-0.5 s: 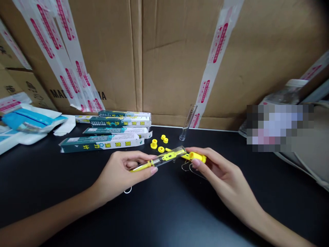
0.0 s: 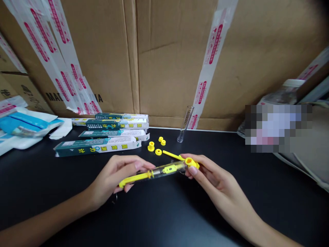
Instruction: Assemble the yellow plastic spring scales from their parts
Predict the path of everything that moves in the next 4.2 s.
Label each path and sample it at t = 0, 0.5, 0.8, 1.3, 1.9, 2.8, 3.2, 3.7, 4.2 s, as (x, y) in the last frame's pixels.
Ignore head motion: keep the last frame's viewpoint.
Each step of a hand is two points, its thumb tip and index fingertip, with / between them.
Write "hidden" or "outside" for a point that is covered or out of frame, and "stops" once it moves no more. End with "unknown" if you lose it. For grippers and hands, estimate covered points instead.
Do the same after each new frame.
yellow plastic end cap: (192, 163) (194, 161) (192, 165) (190, 167) (192, 164) (189, 165) (188, 167) (184, 173) (183, 173)
left hand: (145, 163)/(153, 170) (151, 167)/(151, 168) (152, 170)/(149, 176) (149, 167)/(141, 179) (146, 168)/(134, 175) (151, 167)/(149, 171) (151, 166)/(150, 169) (152, 170)/(152, 173) (154, 175)/(154, 173)
right hand: (189, 169)/(181, 159) (192, 163)/(188, 161) (190, 168)/(185, 162) (189, 170)/(185, 165) (189, 168)/(186, 162) (188, 169)/(184, 159) (186, 171)/(184, 161) (184, 175)/(180, 164) (183, 174)/(182, 170)

